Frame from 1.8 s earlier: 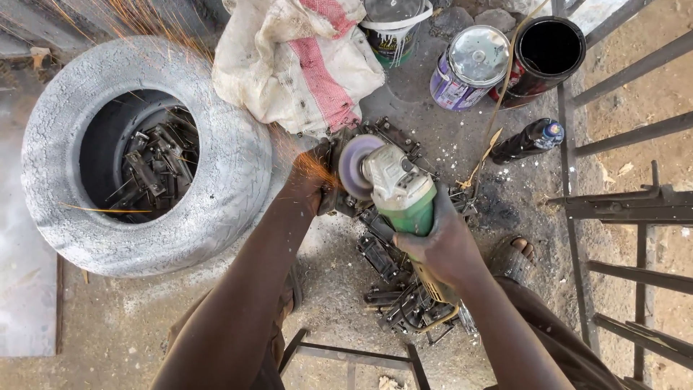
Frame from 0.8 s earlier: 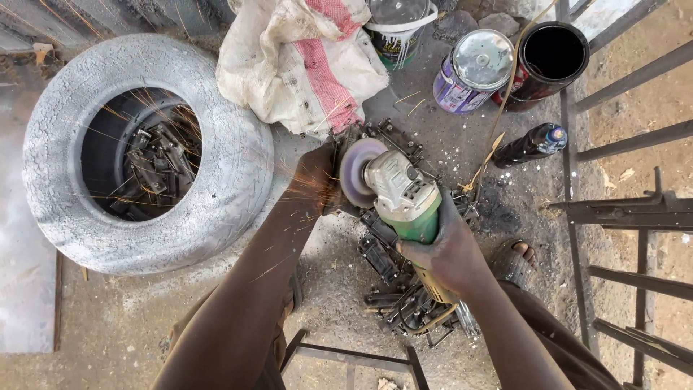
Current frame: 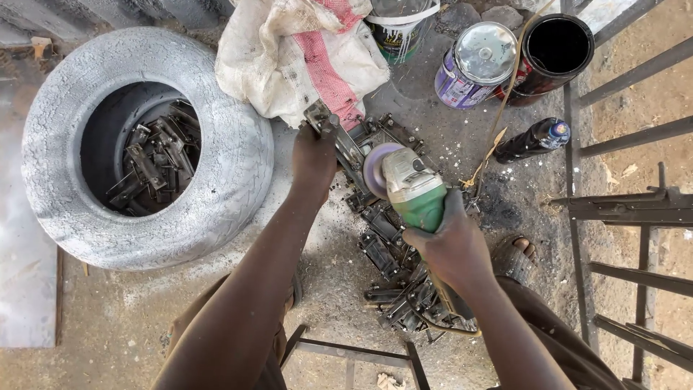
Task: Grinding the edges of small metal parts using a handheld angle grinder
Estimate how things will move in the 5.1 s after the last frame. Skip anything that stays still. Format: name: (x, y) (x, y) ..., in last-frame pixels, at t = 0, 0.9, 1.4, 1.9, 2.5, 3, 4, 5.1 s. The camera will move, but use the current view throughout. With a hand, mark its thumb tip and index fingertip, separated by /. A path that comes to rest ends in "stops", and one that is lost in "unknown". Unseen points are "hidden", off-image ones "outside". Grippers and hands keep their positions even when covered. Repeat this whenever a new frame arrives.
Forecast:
green angle grinder: (417, 203) (408, 208) (435, 196) (457, 181) (444, 185) (464, 182) (430, 202) (467, 196)
metal latch part: (339, 143) (325, 140) (318, 144) (380, 184) (374, 177) (378, 187) (370, 163) (383, 187)
left hand: (329, 128)/(331, 135) (309, 117)/(311, 125) (292, 115)/(308, 127) (390, 157)/(375, 155) (367, 129)/(371, 146) (370, 135)/(376, 157) (345, 111)/(366, 123) (367, 132)/(399, 166)
right hand: (405, 234)/(432, 207) (400, 240)/(426, 211) (420, 226)/(450, 203) (436, 211)/(472, 189) (422, 214)/(458, 196) (444, 208)/(482, 187) (416, 235)/(444, 197) (441, 219)/(466, 190)

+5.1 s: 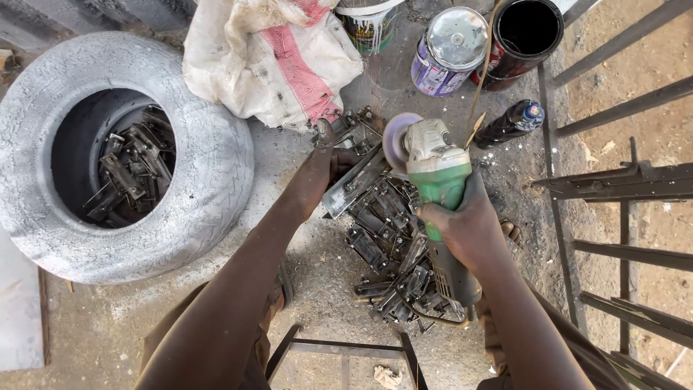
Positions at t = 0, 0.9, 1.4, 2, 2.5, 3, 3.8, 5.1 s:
green angle grinder: (439, 184) (412, 199) (421, 189) (444, 175) (447, 175) (451, 174) (424, 186) (427, 184)
metal latch part: (356, 181) (342, 188) (346, 175) (366, 173) (365, 180) (371, 181) (356, 183) (366, 187)
left hand: (335, 126)/(372, 159) (319, 131)/(334, 145) (317, 133)/(353, 151) (369, 186)/(376, 162) (363, 193)/(372, 166) (371, 195)/(379, 167) (366, 188)/(373, 169) (365, 192)/(378, 183)
right hand: (414, 208)/(438, 178) (395, 237)/(416, 195) (402, 222)/(425, 188) (419, 200)/(449, 177) (423, 200)/(451, 179) (424, 201)/(454, 179) (407, 221)/(433, 187) (410, 219)/(433, 180)

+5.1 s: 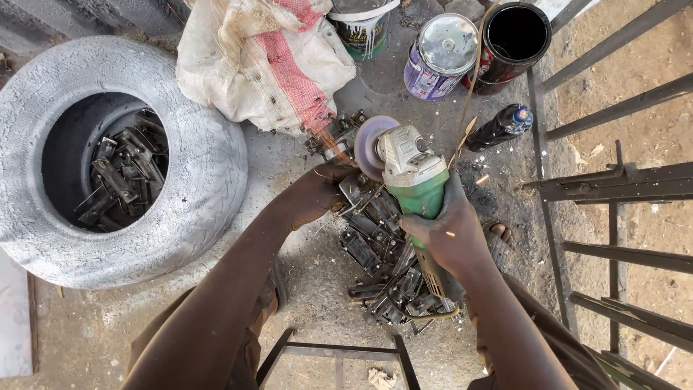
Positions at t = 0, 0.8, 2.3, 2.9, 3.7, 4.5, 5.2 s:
green angle grinder: (417, 186) (414, 191) (418, 190) (418, 192) (416, 191) (459, 178) (451, 180)
metal latch part: (358, 190) (359, 199) (356, 184) (362, 192) (346, 182) (337, 143) (319, 144)
left hand: (357, 195)/(370, 186) (364, 193)/(374, 168) (356, 186)/(368, 181) (365, 190)/(375, 186) (353, 182)/(369, 168) (305, 151)/(317, 148) (324, 142)/(321, 126)
right hand: (400, 221)/(424, 182) (394, 225)/(417, 181) (401, 224)/(429, 183) (400, 229)/(425, 186) (405, 232)/(425, 186) (424, 198)/(458, 177) (415, 201)/(450, 179)

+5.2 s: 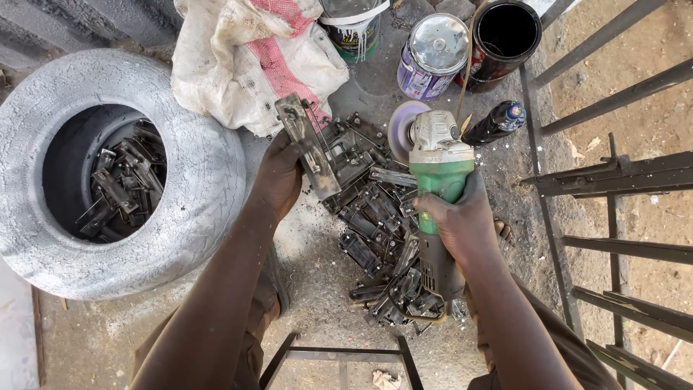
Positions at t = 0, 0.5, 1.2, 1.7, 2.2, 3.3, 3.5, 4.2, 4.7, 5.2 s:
green angle grinder: (440, 177) (399, 198) (390, 204) (379, 210) (381, 196) (455, 203) (456, 195) (425, 194) (431, 191) (380, 195)
metal latch part: (309, 146) (308, 159) (322, 176) (297, 155) (282, 160) hidden hidden hidden hidden hidden
metal latch part: hidden hidden hidden hidden hidden hidden hidden (303, 161) (310, 146) (314, 158)
left hand: (314, 144)/(310, 129) (286, 132)/(301, 146) (310, 136)/(328, 151) (275, 128)/(301, 128) (259, 141)/(278, 139) (315, 231)/(322, 211) (316, 223)/(317, 213) (279, 157)/(294, 155) (315, 128)/(312, 128) (294, 112)/(311, 141)
right hand: (405, 199)/(440, 175) (372, 229)/(391, 188) (370, 226)/(382, 198) (364, 245)/(376, 202) (356, 224)/(379, 194) (441, 217)/(435, 201) (447, 214)/(432, 197) (412, 197)/(416, 196) (416, 198)/(428, 190) (369, 227)/(373, 192)

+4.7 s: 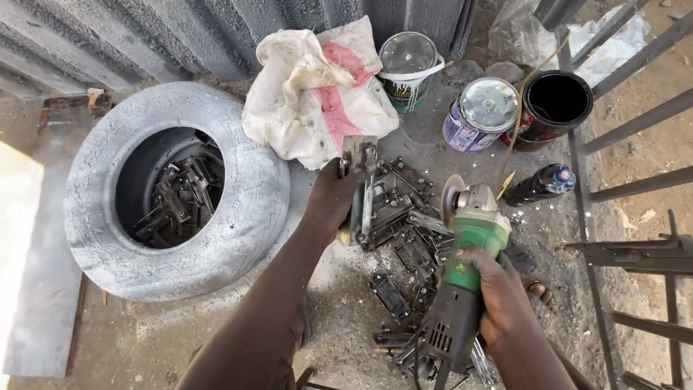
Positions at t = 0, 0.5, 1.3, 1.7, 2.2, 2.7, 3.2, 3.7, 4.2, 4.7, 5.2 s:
green angle grinder: (471, 249) (420, 246) (428, 248) (431, 250) (421, 252) (427, 241) (416, 242) (420, 240) (417, 243) (419, 245) (410, 249)
metal latch part: (358, 191) (359, 201) (365, 208) (369, 206) (364, 208) (359, 202) (346, 203) (349, 202) (347, 204) (349, 202) (345, 194)
left hand: (366, 176)/(362, 175) (347, 158)/(359, 186) (361, 167)/(381, 178) (360, 166)/(380, 182) (358, 183)/(368, 193) (348, 173)/(365, 184) (331, 177)/(347, 186) (326, 200)/(339, 208) (321, 205)/(335, 213) (320, 201)/(334, 209) (317, 163)/(335, 173)
right hand: (455, 254)/(467, 247) (406, 276)/(413, 242) (412, 271)/(419, 241) (419, 275)/(427, 239) (408, 277)/(415, 240) (403, 273)/(418, 235) (406, 287)/(421, 240) (408, 280)/(425, 235) (411, 284)/(426, 236) (414, 287)/(431, 237) (407, 283)/(420, 236)

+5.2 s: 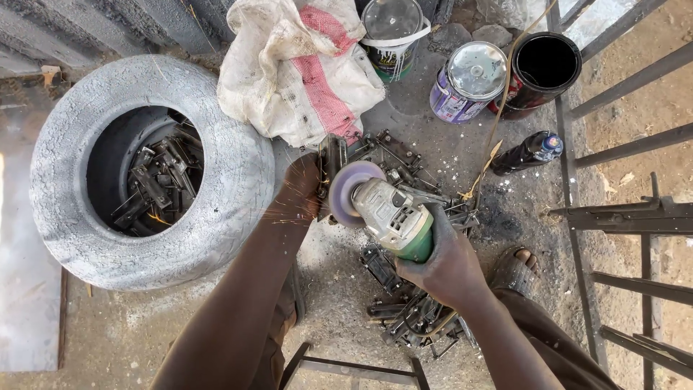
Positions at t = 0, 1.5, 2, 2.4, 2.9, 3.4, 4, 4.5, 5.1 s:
green angle grinder: (401, 227) (396, 255) (397, 245) (401, 240) (403, 231) (417, 218) (440, 204) stops
metal latch part: (331, 173) (309, 144) (301, 147) (308, 152) (321, 165) (349, 188) (353, 210) (357, 224) (358, 226)
left hand: (300, 141)/(320, 151) (277, 102)/(306, 111) (267, 120)/(290, 115) (284, 116)/(299, 112) (306, 126)/(318, 126) (338, 146)/(354, 148) (350, 163)/(358, 180) (360, 174)/(363, 192) (359, 175)/(363, 185)
right hand: (399, 262)/(411, 214) (392, 275)/(385, 242) (391, 281)/(392, 242) (394, 279)/(403, 236) (394, 270)/(415, 232) (401, 251)/(427, 215) (424, 239)/(454, 209) (431, 238)/(466, 202) (428, 236)/(461, 200)

